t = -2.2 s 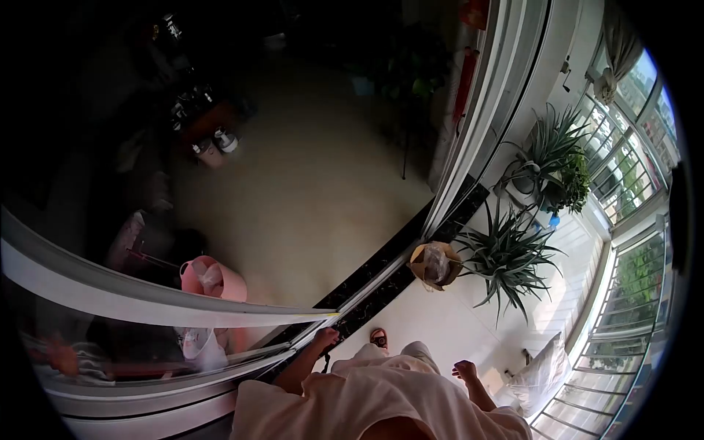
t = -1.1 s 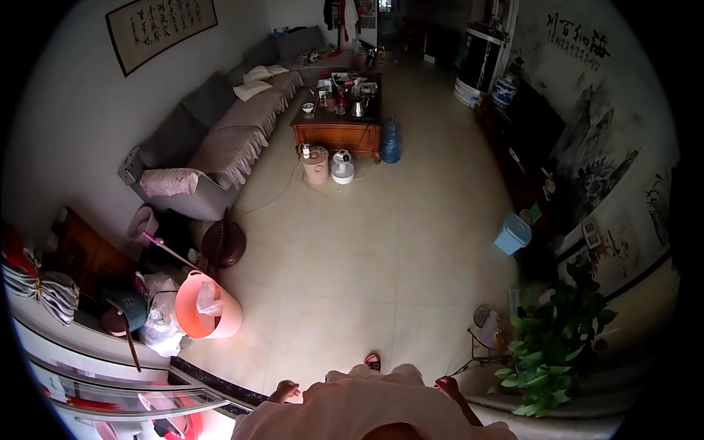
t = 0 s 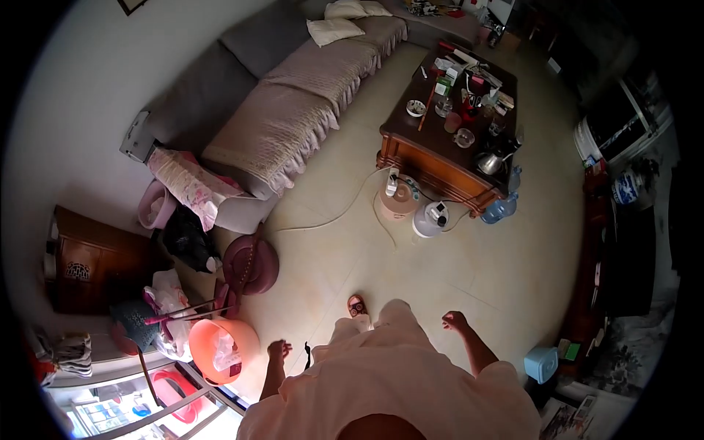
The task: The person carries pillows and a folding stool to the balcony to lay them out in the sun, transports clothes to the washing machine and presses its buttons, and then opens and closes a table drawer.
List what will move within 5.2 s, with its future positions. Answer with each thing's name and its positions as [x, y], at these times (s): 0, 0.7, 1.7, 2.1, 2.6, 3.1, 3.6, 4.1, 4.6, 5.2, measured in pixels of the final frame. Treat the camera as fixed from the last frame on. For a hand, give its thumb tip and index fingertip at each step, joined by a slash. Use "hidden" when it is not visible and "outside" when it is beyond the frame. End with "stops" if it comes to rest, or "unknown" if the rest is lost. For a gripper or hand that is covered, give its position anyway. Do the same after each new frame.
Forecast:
large cream pillow: [333, 31] [333, 31] [333, 31] [333, 31] [333, 31] [342, 22] [348, 20] [349, 8] outside [377, 0]
wrinkled cream pillow: [344, 10] [344, 10] [344, 10] [344, 10] [344, 10] [364, 2] [366, 12] outside outside outside
smooth cream pillow: [374, 9] [374, 9] [374, 9] [374, 9] [374, 9] [374, 9] [374, 9] outside outside outside
left hand: [284, 341]/[286, 342] [286, 157]/[286, 160] [359, 33]/[357, 36] [360, 25]/[355, 32] [353, 32]/[355, 36] [361, 17]/[363, 21] [367, 16]/[368, 20] outside outside outside
right hand: [443, 316]/[443, 317] [407, 122]/[407, 126] [428, 55]/[429, 57] [386, 6]/[387, 8] [362, 11]/[365, 13] outside [383, 4]/[383, 6] outside outside outside

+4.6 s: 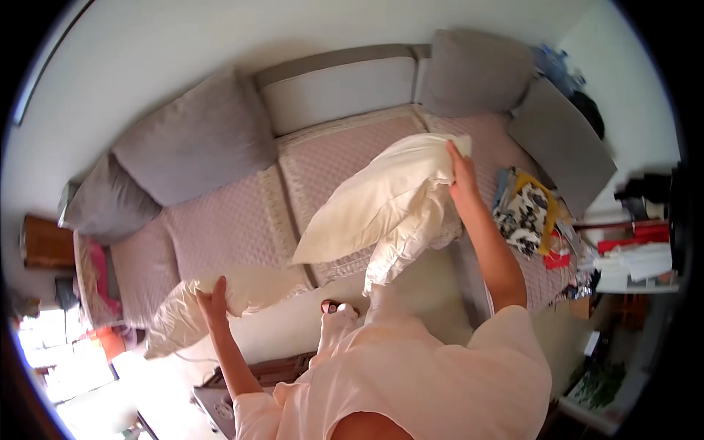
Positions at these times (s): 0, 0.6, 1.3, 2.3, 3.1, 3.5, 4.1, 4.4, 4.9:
large cream pillow: [215, 302] [257, 341] [200, 412] [132, 414] [112, 423] [109, 434] outside outside [97, 439]
wrinkled cream pillow: [409, 236] [201, 283] [172, 394] [96, 368] [81, 384] [82, 400] [83, 414] stops
smooth cream pillow: [368, 198] [185, 234] [163, 356] [100, 381] [95, 404] [94, 416] [94, 426] [94, 429] [89, 425]
left hand: [222, 281]/[220, 279] [212, 362]/[220, 364] [158, 382]/[164, 382] [105, 398]/[102, 396] [95, 410]/[95, 411] [94, 422]/[94, 421] [95, 432]/[95, 431] [95, 436]/[96, 434] unknown
right hand: [448, 142]/[442, 144] [176, 269]/[175, 252] [147, 355]/[150, 352] [88, 390]/[90, 387] [85, 407]/[88, 406] [83, 416]/[86, 415] [88, 429]/[89, 429] unknown

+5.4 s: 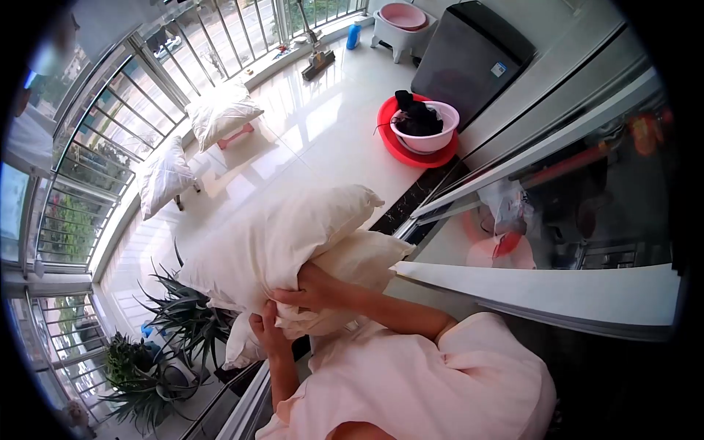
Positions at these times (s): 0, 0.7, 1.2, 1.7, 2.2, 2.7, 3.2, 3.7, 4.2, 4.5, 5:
large cream pillow: [244, 343] [358, 174] [390, 130] [394, 123] [387, 105] [384, 102] [382, 104] [386, 101] [376, 105] [351, 102] [281, 115]
wrinkled cream pillow: [357, 264] [345, 136] [368, 122] [370, 117] [368, 100] [367, 97] [366, 99] [370, 97] [362, 100] [336, 98] [261, 119]
smooth cream pillow: [275, 242] [315, 99] [332, 98] [337, 98] [334, 83] [332, 81] [332, 82] [335, 82] [328, 87] [301, 91] [224, 124]
pink plastic basin: [425, 126] [425, 126] [426, 130] [427, 130] [432, 115] [439, 106] [440, 122] [453, 122] [438, 96] [409, 83] [317, 93]
black garment: [416, 115] [416, 115] [416, 115] [416, 115] [421, 103] [426, 102] [412, 118] stops
white garment: hidden hidden [434, 115] [434, 115] [442, 121] [450, 128] [441, 151] [439, 152] [436, 146] stops
left hand: [268, 304]/[268, 307] [284, 110]/[287, 114] [310, 98]/[310, 108] [319, 92]/[318, 100] [318, 81]/[320, 87] [315, 80]/[317, 86] [315, 81]/[320, 87] [319, 82]/[324, 87] [308, 91]/[313, 94] [280, 102]/[286, 103] [216, 142]/[221, 142]
right hand: [277, 297]/[275, 278] [392, 119]/[391, 125] [431, 130]/[431, 123] [437, 123]/[436, 124] [436, 91]/[436, 93] [440, 86]/[440, 88] [440, 103]/[441, 105] [449, 112]/[449, 114] [439, 90]/[440, 91] [414, 76]/[414, 75] [327, 85]/[326, 83]

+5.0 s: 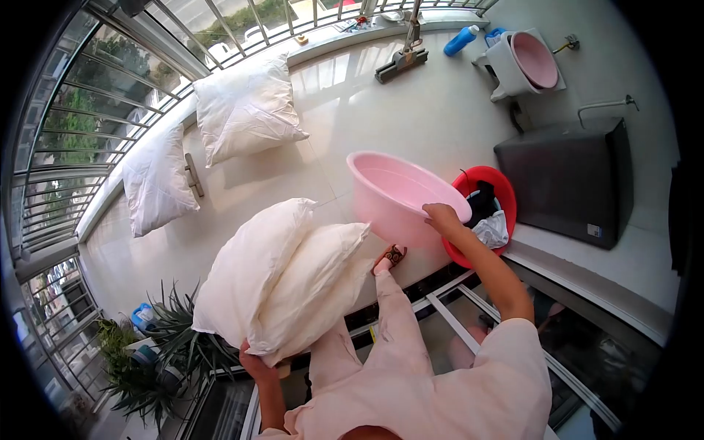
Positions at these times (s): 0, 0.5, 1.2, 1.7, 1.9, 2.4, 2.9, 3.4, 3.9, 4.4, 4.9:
large cream pillow: [347, 291] [255, 315] [100, 323] [58, 339] [56, 329] [74, 283] [84, 271] [65, 306] [64, 278] [51, 297] [56, 281]
wrinkled cream pillow: [313, 280] [218, 298] [73, 322] [46, 337] [47, 333] [60, 296] [69, 278] [55, 269] [59, 287] [52, 276] [53, 259]
smooth cream pillow: [251, 269] [201, 298] [91, 312] [60, 343] [61, 341] [77, 310] [83, 297] [79, 284] [90, 253] [72, 211] [76, 225]
pink plastic basin: [405, 200] [328, 173] [182, 162] [100, 212] [97, 228] [109, 222] [107, 187] stops
left hand: [248, 342]/[253, 330] [194, 355]/[197, 345] [92, 385]/[96, 390] [59, 362]/[59, 373] [60, 358]/[61, 367] [71, 334]/[72, 341] [75, 325]/[74, 332] [66, 305]/[68, 304] [67, 304]/[69, 307] [56, 302]/[57, 306] [50, 287]/[50, 289]
right hand: [428, 220]/[429, 215] [346, 199]/[345, 197] [126, 199]/[128, 196] [62, 247]/[62, 245] [67, 255]/[67, 252] [99, 245]/[98, 242] [109, 245]/[107, 240] [85, 237]/[93, 237] [67, 243]/[71, 242] [54, 223]/[56, 220] [55, 224]/[57, 220]

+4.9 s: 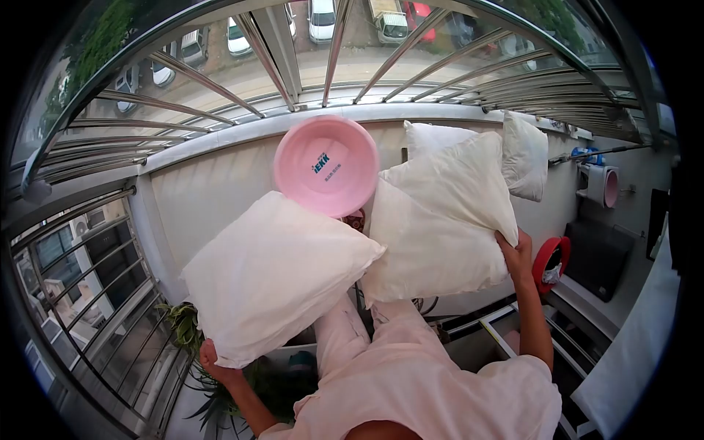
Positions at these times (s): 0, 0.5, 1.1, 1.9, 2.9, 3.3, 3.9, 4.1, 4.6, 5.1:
large cream pillow: [241, 321] [312, 282] [282, 218] [256, 154] [268, 218] [236, 243] [299, 231] [377, 220] [475, 266] [525, 265]
wrinkled cream pillow: [275, 275] [261, 247] [266, 225] [309, 179] [304, 180] [295, 185] [334, 184] stops
smooth cream pillow: [440, 220] [398, 175] [387, 166] stops
left hand: [208, 341]/[215, 348] [189, 303]/[196, 310] [205, 272]/[210, 280] [288, 201]/[284, 208] [224, 238]/[219, 231] [184, 295]/[172, 289] [284, 304]/[279, 298] [385, 329]/[398, 322] [498, 319]/[500, 319] [545, 305]/[548, 305]
right hand: [497, 231]/[496, 224] [444, 210]/[442, 199] [437, 191]/[439, 187] [353, 230]/[359, 217] [305, 231]/[309, 208] [299, 224]/[301, 220] [328, 225]/[329, 217] [387, 229]/[383, 219] [500, 252]/[494, 244] [534, 287]/[526, 285]

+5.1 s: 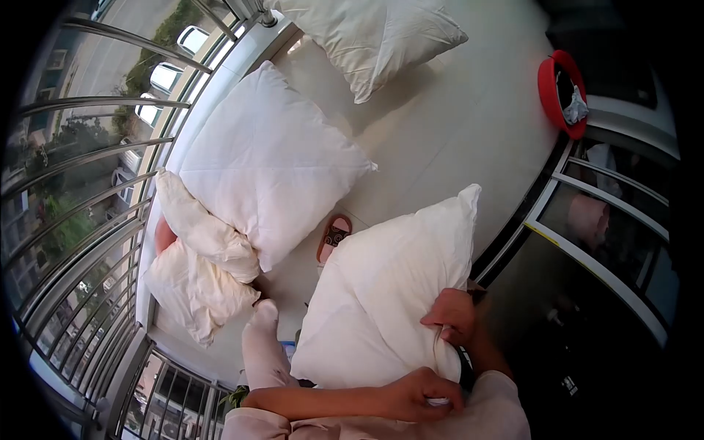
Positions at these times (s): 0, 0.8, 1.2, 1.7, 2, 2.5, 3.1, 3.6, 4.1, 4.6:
large cream pillow: [385, 297] [519, 138] [495, 116] [505, 89] [496, 79] [495, 72] [299, 37] [280, 30] [294, 55] [317, 29]
bluish white pillow: [269, 165] [258, 146] [252, 150] [247, 161] [259, 132] [282, 64] [282, 64] [230, 123] [227, 140] [242, 101]
wooden folding stool: hidden hidden [309, 115] [298, 120] [304, 94] hidden hidden hidden hidden hidden
left hand: [446, 408]/[454, 410] [325, 134]/[324, 117] [317, 130]/[307, 123] [295, 135]/[292, 128] [298, 109]/[296, 99] [401, 114]/[396, 88] [244, 138]/[239, 143] [229, 156]/[227, 164] [230, 175]/[206, 189] [323, 86]/[302, 60]
right hand: [442, 334]/[432, 320] [587, 148]/[586, 160] [583, 104]/[581, 112] [555, 76]/[559, 88] [548, 62]/[553, 76] outside/[552, 13] outside outside outside [475, 78]/[468, 66]

